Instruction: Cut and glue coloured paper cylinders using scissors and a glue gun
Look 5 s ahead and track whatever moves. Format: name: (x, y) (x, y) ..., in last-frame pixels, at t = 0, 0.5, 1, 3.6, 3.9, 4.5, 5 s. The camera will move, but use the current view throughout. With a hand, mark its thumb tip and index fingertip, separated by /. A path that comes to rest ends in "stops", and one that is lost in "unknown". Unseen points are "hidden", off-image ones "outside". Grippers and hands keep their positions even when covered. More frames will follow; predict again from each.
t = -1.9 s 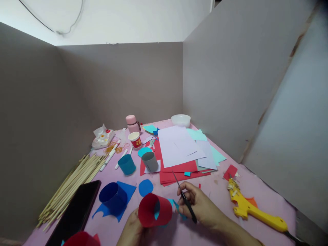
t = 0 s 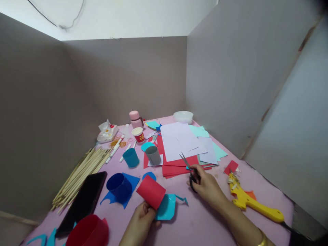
small red paper cylinder: (151, 192) (149, 208) (149, 197) (171, 230) (169, 231) (165, 231) outside
black-handled scissors: (191, 171) (188, 177) (188, 162) (190, 163) stops
turquoise paper base piece: (166, 207) (165, 224) (167, 213) (167, 213) (171, 215) (179, 218) (173, 230)
turquoise paper scrap strip: (182, 200) (177, 204) (177, 198) (186, 214) (184, 216) stops
left hand: (165, 204)/(162, 210) (158, 224)/(155, 217) (142, 225)/(139, 209) (173, 242)/(159, 200) unknown
right hand: (190, 182)/(189, 171) (197, 185)/(188, 170) (189, 166)/(189, 160) (189, 225)/(184, 214) (186, 218)/(188, 227) (185, 216)/(187, 220) (186, 216)/(185, 221)

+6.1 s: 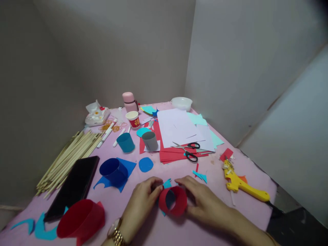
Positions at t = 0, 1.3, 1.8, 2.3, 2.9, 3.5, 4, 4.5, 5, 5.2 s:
small red paper cylinder: (173, 202) (170, 201) (175, 206) (167, 200) (167, 198) (170, 199) (174, 198) (169, 186) (178, 188) (176, 188)
turquoise paper base piece: (167, 193) (166, 192) (166, 192) (165, 190) (166, 198) (173, 187) stops
right hand: (183, 205)/(175, 185) (180, 207)/(176, 198) (180, 206)/(175, 200) (173, 214)/(173, 182) (170, 206)/(165, 189) (177, 212)/(174, 180) (187, 175)/(180, 174) (191, 166)/(181, 170) (199, 165)/(187, 167) (199, 164)/(188, 167)

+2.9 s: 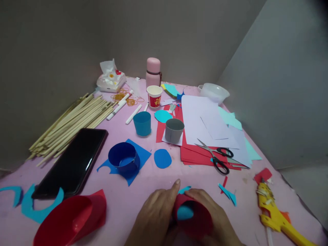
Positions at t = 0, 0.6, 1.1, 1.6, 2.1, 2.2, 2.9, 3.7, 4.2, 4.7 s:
small red paper cylinder: (192, 217) (193, 215) (194, 212) (197, 201) (206, 205) (205, 206) (208, 207) (193, 200) (197, 203) (187, 194)
yellow glue gun: (279, 221) (279, 221) (279, 221) (279, 221) (279, 221) (279, 221) (279, 221) (279, 221) (279, 221) (271, 209)
turquoise paper base piece: (184, 208) (191, 201) stops
left hand: (177, 214)/(179, 183) (177, 220)/(183, 185) (178, 219)/(178, 180) (202, 232)/(225, 206) (194, 225)/(223, 201) (191, 217)/(223, 199) (193, 216)/(227, 200) (192, 208)/(184, 174) (199, 213)/(198, 212) (185, 199)/(181, 193)
right hand: (193, 226)/(185, 198) (203, 239)/(200, 190) (219, 191)/(206, 183) (233, 184)/(212, 181) (253, 191)/(229, 185) (255, 191)/(229, 185) (246, 186)/(223, 183) (207, 202)/(199, 191) (227, 199)/(218, 188) (285, 228)/(271, 203)

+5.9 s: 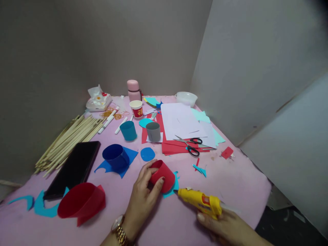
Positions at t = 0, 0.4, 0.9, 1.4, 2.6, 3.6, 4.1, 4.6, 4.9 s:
yellow glue gun: (203, 202) (202, 203) (200, 203) (196, 204) (194, 204) (205, 198) (203, 191) (198, 184) (197, 183)
right hand: (196, 217)/(188, 204) (194, 220)/(185, 204) (193, 221)/(183, 202) (187, 222)/(178, 201) (186, 224)/(174, 200) (197, 213)/(187, 191) (196, 205)/(186, 190) (193, 195)/(184, 178) (192, 194)/(182, 178)

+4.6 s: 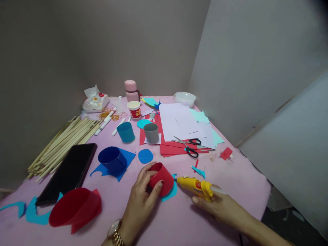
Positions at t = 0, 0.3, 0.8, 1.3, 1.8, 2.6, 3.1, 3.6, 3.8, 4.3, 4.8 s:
small red paper cylinder: (161, 179) (162, 180) (161, 179) (162, 180) (161, 180) (162, 181) (165, 183) (170, 184) stops
yellow glue gun: (197, 187) (196, 186) (200, 192) (200, 200) (200, 203) (200, 199) (216, 192) (233, 187) (232, 188) (234, 189) (236, 189)
left hand: (160, 181)/(161, 176) (160, 181)/(162, 176) (160, 182)/(161, 176) (160, 181)/(162, 177) (160, 182)/(162, 177) (161, 184)/(163, 178) (168, 190)/(171, 178) (171, 193)/(175, 178) (170, 191)/(174, 176) (170, 190)/(175, 174) (172, 193)/(177, 174)
right hand: (192, 199)/(183, 181) (191, 198)/(180, 181) (195, 207)/(185, 191) (198, 217)/(186, 205) (196, 223)/(186, 208) (195, 219)/(187, 207) (208, 202)/(199, 191) (223, 194)/(216, 194) (223, 195)/(215, 194) (225, 195)/(215, 191) (227, 195)/(220, 198)

